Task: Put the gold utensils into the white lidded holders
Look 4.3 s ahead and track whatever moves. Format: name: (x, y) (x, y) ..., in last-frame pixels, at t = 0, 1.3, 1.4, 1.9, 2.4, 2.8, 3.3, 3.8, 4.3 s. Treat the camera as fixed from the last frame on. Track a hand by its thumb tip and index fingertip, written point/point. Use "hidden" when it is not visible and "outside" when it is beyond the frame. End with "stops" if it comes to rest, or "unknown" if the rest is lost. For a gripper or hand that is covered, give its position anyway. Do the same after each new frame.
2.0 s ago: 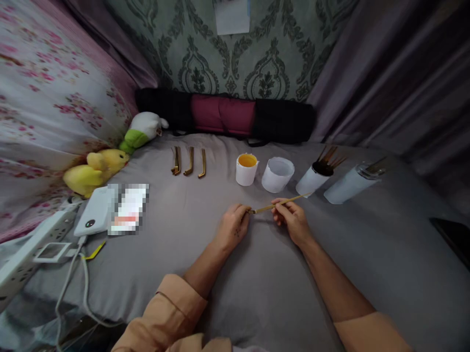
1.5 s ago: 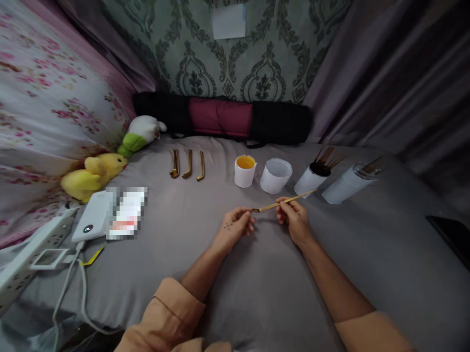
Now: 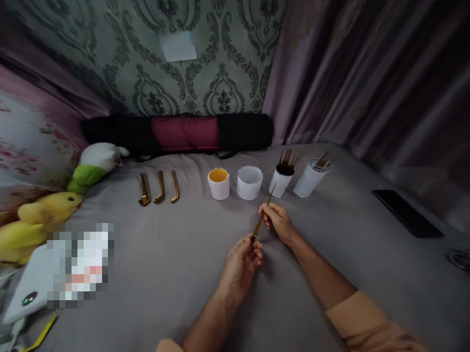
thin gold utensil: (264, 211) (265, 217) (265, 216) (266, 217) (274, 210) (298, 186) (320, 162) (315, 151) (304, 158)
left hand: (251, 238)/(256, 235) (253, 241)/(255, 240) (253, 241)/(255, 240) (252, 240)/(254, 239) (249, 237)/(254, 236) (240, 232)/(247, 232) (235, 231)/(241, 230) stops
right hand: (263, 205)/(260, 213) (282, 187)/(275, 190) (283, 186)/(276, 190) (288, 187)/(282, 191) (299, 178)/(293, 183) (334, 159)/(326, 165) (374, 133)/(361, 138) (361, 123)/(349, 126) (330, 134)/(322, 137)

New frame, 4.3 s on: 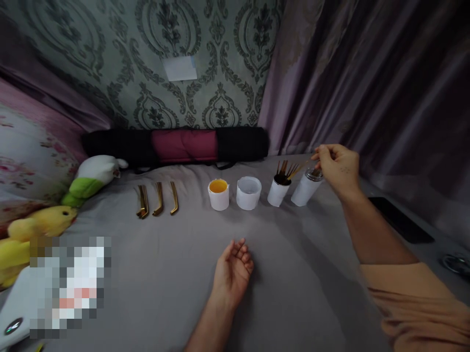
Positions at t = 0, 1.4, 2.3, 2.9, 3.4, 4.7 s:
thin gold utensil: (300, 169) (288, 178) (285, 177) hidden hidden hidden
right hand: (321, 147)/(315, 150) (295, 170)/(296, 169) (291, 171)/(287, 174) (293, 173)/(290, 174) (297, 174)/(293, 175) (295, 182)/(291, 184)

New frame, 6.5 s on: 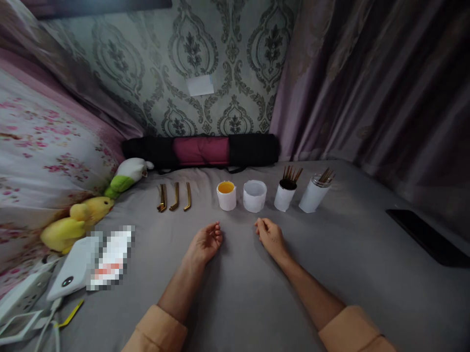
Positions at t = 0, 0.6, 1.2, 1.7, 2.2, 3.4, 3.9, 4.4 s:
left hand: (218, 226)/(217, 224) (204, 215)/(202, 216) (189, 208)/(189, 209) (181, 206)/(183, 205) (188, 204)/(187, 203) stops

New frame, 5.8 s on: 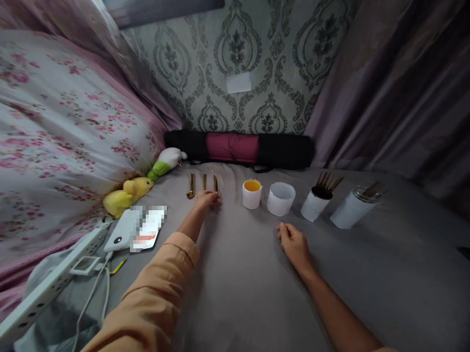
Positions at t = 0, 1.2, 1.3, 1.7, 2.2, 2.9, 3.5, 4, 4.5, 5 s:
thin gold utensil: (217, 189) (230, 203) (231, 204) (233, 205) (236, 201) (259, 200) (273, 223) (284, 222) (282, 226) (282, 227)
left hand: (219, 193)/(218, 195) (237, 213)/(238, 210) (238, 214)/(239, 212) (243, 219)/(245, 215) (248, 225)/(250, 219) (253, 233)/(259, 225) (256, 238)/(262, 231) (258, 240)/(264, 234) (258, 238)/(264, 232) (258, 237)/(260, 230)

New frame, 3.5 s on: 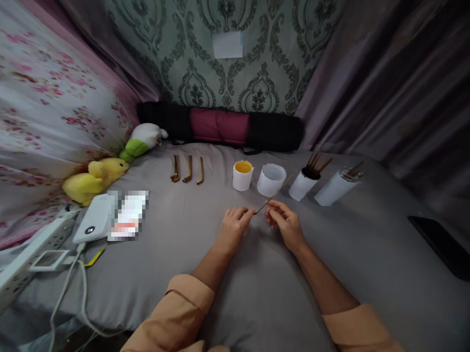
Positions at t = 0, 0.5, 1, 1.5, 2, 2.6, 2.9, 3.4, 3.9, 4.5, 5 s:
thin gold utensil: (266, 203) (277, 202) (275, 206) (275, 206) (279, 204) (286, 207) (292, 211) (292, 217) (287, 222) (294, 220) (296, 221)
left hand: (249, 219)/(255, 211) (251, 220)/(257, 214) (251, 218)/(257, 212) (251, 218)/(253, 210) (255, 214)/(255, 212) (260, 221)/(263, 220) (266, 227)/(268, 225) (269, 232)/(271, 228) stops
right hand: (272, 210)/(267, 204) (276, 208)/(271, 203) (277, 206)/(271, 204) (278, 206)/(271, 204) (280, 205)/(273, 204) (287, 207)/(279, 207) (292, 213)/(284, 212) (295, 217)/(287, 215) (314, 210)/(303, 210) (333, 207)/(319, 207) (337, 208)/(325, 210)

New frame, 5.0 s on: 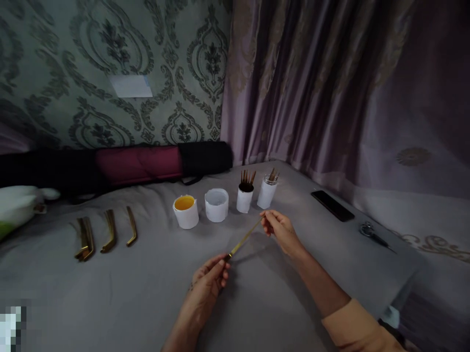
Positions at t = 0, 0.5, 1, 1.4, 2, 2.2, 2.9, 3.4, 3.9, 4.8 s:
thin gold utensil: (245, 238) (274, 206) (294, 171) (298, 162) (284, 166) (282, 170) (275, 181) (274, 182) (272, 179) hidden
left hand: (227, 262)/(228, 255) (218, 258)/(221, 252) stops
right hand: (268, 212)/(262, 217) (300, 185)/(294, 188) (323, 154)/(318, 154) (324, 144)/(316, 144) (303, 144)/(297, 146) (297, 149)/(292, 151) (283, 164)/(280, 167) (282, 166)/(278, 170) (277, 164)/(273, 166) (274, 165)/(272, 166)

